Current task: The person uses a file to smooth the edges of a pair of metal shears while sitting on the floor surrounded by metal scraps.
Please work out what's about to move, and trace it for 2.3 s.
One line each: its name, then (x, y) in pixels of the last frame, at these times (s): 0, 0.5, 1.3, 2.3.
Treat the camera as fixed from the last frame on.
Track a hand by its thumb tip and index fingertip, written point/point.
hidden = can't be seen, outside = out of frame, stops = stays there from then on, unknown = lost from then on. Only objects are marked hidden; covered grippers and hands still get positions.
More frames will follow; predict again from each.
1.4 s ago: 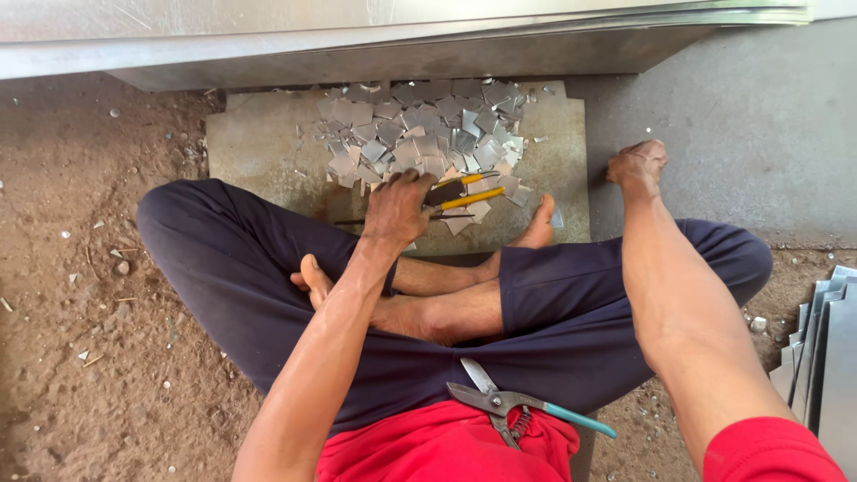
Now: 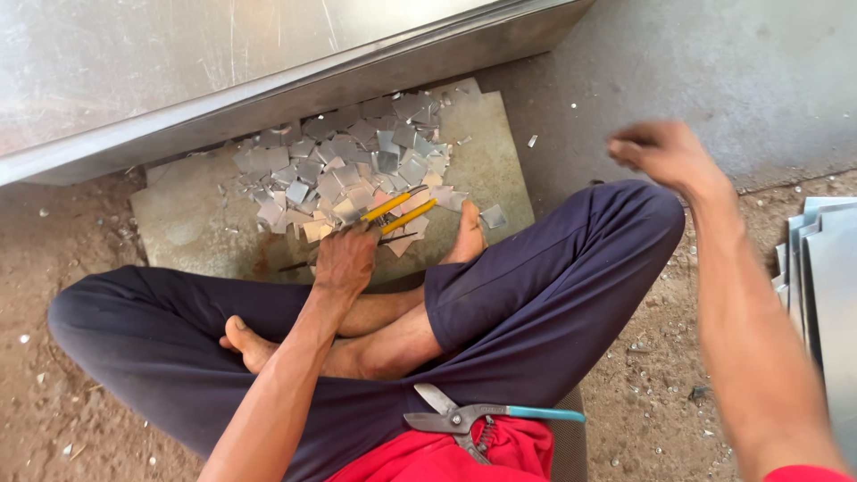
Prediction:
yellow-handled metal shears: (388, 216) (386, 218) (391, 234) (113, 443)
left hand: (364, 244)/(370, 240) (359, 253)/(369, 244) (368, 246)/(371, 218) (154, 444)/(122, 454)
right hand: (606, 150)/(610, 143) (522, 147)/(529, 136) (413, 235)/(400, 221) (414, 252)/(397, 243)

